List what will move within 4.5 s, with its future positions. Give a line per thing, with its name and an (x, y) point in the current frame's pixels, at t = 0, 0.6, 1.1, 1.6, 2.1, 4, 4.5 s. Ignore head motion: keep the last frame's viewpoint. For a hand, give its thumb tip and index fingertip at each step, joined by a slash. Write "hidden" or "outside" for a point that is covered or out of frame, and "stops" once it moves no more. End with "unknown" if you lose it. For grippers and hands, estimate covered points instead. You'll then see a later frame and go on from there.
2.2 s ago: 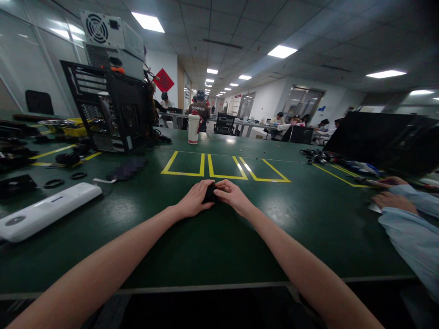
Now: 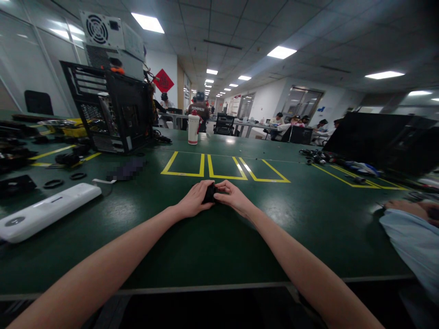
small black cylindrical part: (210, 193) (211, 193) (210, 193) (211, 192) (207, 192) hidden (50, 254)
right hand: (216, 196)/(217, 188) (217, 194)/(217, 188) (216, 201)/(218, 188) (216, 197)/(216, 187) (220, 193)/(221, 186) outside/(135, 302) (143, 327)/(154, 273)

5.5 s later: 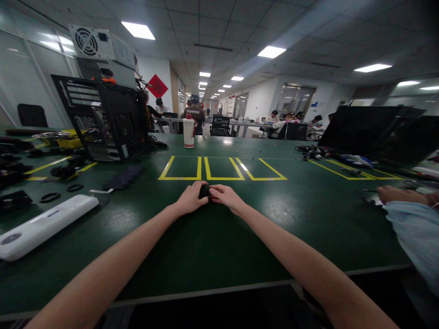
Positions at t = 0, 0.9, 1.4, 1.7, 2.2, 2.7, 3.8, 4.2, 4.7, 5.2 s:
small black cylindrical part: (204, 191) (211, 200) stops
left hand: (208, 197)/(208, 184) (218, 214)/(218, 187) (214, 207)/(216, 189) stops
right hand: (210, 191)/(208, 188) (216, 205)/(214, 194) (214, 202)/(212, 191) (214, 200)/(214, 193) (213, 204)/(214, 192) (213, 199)/(212, 190) (213, 202)/(213, 193) (213, 201)/(213, 191) stops

